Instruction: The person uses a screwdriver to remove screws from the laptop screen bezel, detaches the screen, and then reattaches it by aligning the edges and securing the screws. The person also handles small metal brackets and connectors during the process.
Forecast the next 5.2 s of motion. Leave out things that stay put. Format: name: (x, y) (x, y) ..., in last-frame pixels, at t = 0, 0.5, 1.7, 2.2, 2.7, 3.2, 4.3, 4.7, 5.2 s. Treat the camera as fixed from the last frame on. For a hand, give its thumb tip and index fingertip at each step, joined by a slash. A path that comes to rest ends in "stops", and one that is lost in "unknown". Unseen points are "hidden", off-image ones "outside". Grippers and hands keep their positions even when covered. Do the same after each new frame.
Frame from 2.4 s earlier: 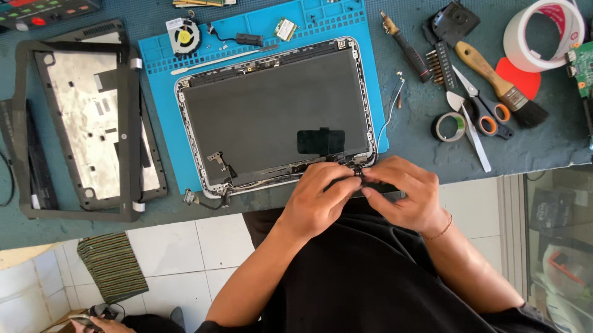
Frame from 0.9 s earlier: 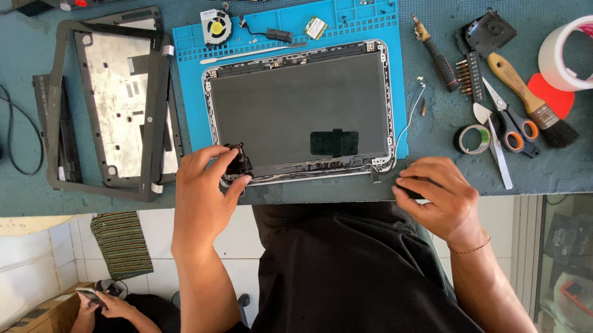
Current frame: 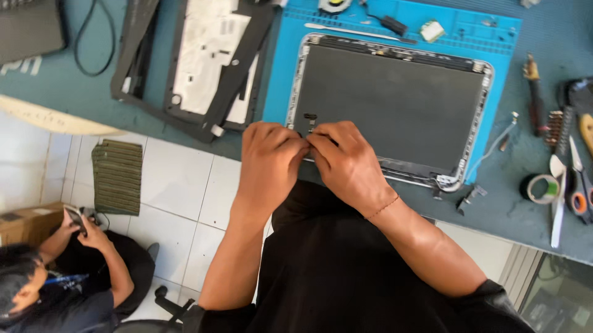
metal hinge bracket: (471, 197) (471, 197) (483, 192) (499, 200) (507, 206) (500, 203) stops
metal hinge bracket: (310, 128) (404, 163) (468, 191) (487, 192) (488, 200) stops
left hand: (307, 146)/(304, 146) (372, 177)/(371, 176) (487, 214)/(485, 208) (505, 208)/(502, 209) (494, 231)/(491, 212) (312, 164)/(313, 167) (369, 155)/(416, 63) (378, 151)/(416, 64) (387, 138)/(411, 60)
right hand: (316, 143)/(313, 139) (412, 187)/(412, 188) (486, 210)/(486, 215) (517, 218)/(513, 222) (531, 215)/(537, 214) (412, 205)/(425, 201) (481, 121)/(486, 71) stops

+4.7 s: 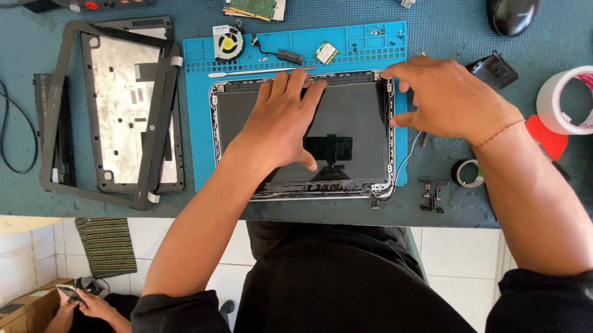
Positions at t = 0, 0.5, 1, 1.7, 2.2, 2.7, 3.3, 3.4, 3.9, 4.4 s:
left hand: (313, 173)/(320, 86) (318, 159)/(316, 83) (243, 123)/(220, 90) (335, 132)/(321, 84) (380, 110)/(347, 84) (378, 108)/(351, 83) (380, 107)/(354, 84) (380, 106)/(355, 84) (186, 76)/(205, 70) (217, 114)/(215, 86)
right hand: (394, 124)/(383, 77) (391, 126)/(387, 78) (392, 127)/(389, 78) (393, 123)/(391, 78) (394, 123)/(391, 77) (395, 118)/(395, 81) (383, 116)/(382, 85) (384, 114)/(380, 88) (387, 112)/(382, 85) (386, 109)/(384, 80)

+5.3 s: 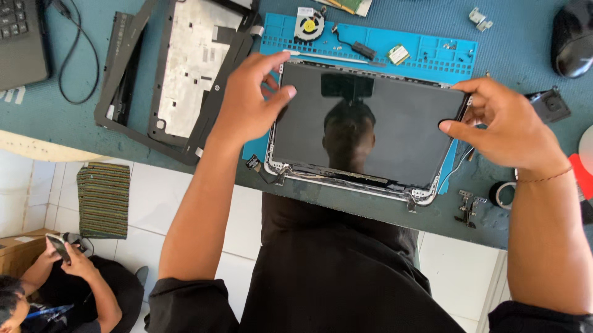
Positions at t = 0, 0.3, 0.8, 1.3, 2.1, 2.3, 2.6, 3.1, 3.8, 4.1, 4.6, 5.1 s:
laptop LCD panel: (363, 129) (368, 126) (370, 127) (371, 133) (373, 137) (370, 145) (373, 155) (367, 163) (360, 191) (357, 204) (353, 211) (353, 218)
left hand: (289, 86)/(290, 53) (294, 99)/(283, 94) (291, 98)/(284, 104) (285, 115)/(277, 107) (287, 113)/(283, 105) (282, 120)/(284, 110) (281, 128)/(279, 118) (269, 126)/(274, 123) (262, 166)/(268, 166) (261, 176)/(261, 183) (260, 205)/(253, 205) (257, 215)/(252, 214)
right hand: (445, 126)/(453, 92) (446, 124)/(453, 91) (451, 125)/(461, 93) (462, 140)/(476, 103) (456, 166)/(480, 130) (456, 178)/(478, 141) (459, 176)/(473, 148) (466, 196)/(469, 177) (475, 242)/(473, 226) (474, 270)/(467, 244) (475, 279)/(466, 257) (470, 287)/(459, 262)

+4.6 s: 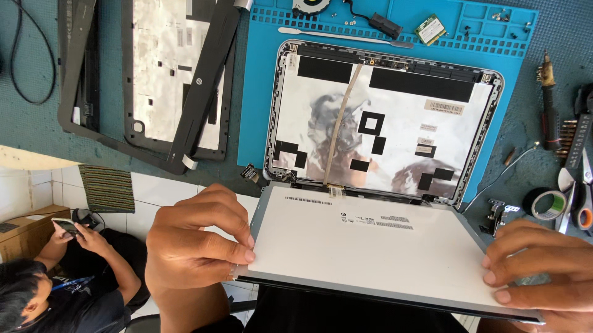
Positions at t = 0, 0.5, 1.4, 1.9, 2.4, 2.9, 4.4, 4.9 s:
laptop LCD panel: (369, 243) (368, 251) (366, 256) (362, 257) (366, 255) (367, 255) (378, 257) (376, 265)
left hand: (258, 256)/(250, 259) (256, 266)/(249, 267) (258, 306)/(250, 272) (255, 300)/(249, 272) (258, 297)/(251, 278) (258, 296)/(252, 279) (259, 293)/(252, 273) (257, 295)/(247, 276)
right hand: (506, 321)/(498, 297) (498, 327)/(489, 302) outside/(491, 296) (378, 214)/(341, 198) (362, 206)/(322, 197) (375, 203)/(335, 201) (381, 201)/(345, 185) outside/(529, 281)

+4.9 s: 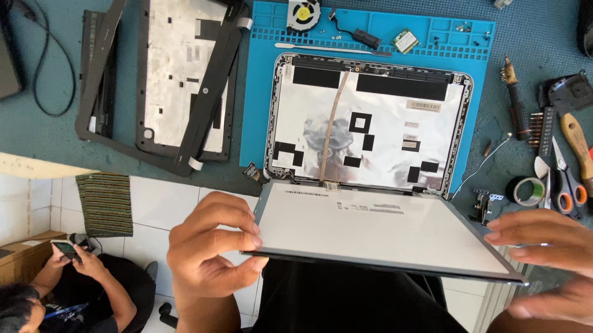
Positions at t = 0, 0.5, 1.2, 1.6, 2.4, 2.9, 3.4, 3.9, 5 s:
laptop LCD panel: (371, 228) (373, 227) (375, 217) (373, 205) (370, 133) (367, 120) (366, 120) (367, 124) (368, 130)
left hand: (264, 258)/(254, 245) (258, 256)/(247, 241) (237, 225)/(234, 223) (241, 203)/(239, 200) (262, 90)/(265, 82) (284, 82)/(278, 65) (299, 87)/(286, 56) (309, 107)/(288, 57) (297, 108)/(279, 60)
right hand: (512, 314)/(516, 251) (511, 275)/(511, 257) (510, 252)/(527, 242) (514, 226)/(535, 221) (518, 124)/(531, 110) (482, 97)/(492, 80) (455, 108)/(474, 87) (449, 120)/(469, 87) (449, 117)/(469, 87)

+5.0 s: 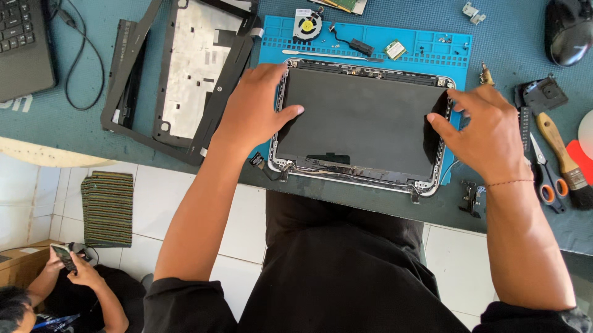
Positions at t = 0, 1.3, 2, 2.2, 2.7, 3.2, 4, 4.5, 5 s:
left hand: (299, 107)/(284, 65) (301, 115)/(285, 71) (312, 124)/(286, 86) (353, 149)/(335, 100) (434, 203)/(425, 154) (426, 203)/(421, 156) (420, 195)/(415, 188) (367, 195)/(360, 185) (306, 180)/(291, 165)
right hand: (434, 117)/(450, 91) (437, 103)/(451, 91) (480, 101)/(468, 93) (475, 104)/(460, 91) (469, 103)/(462, 85) (465, 106)/(455, 92) (446, 105)/(448, 94) (450, 107)/(448, 99) (432, 110)/(438, 101)

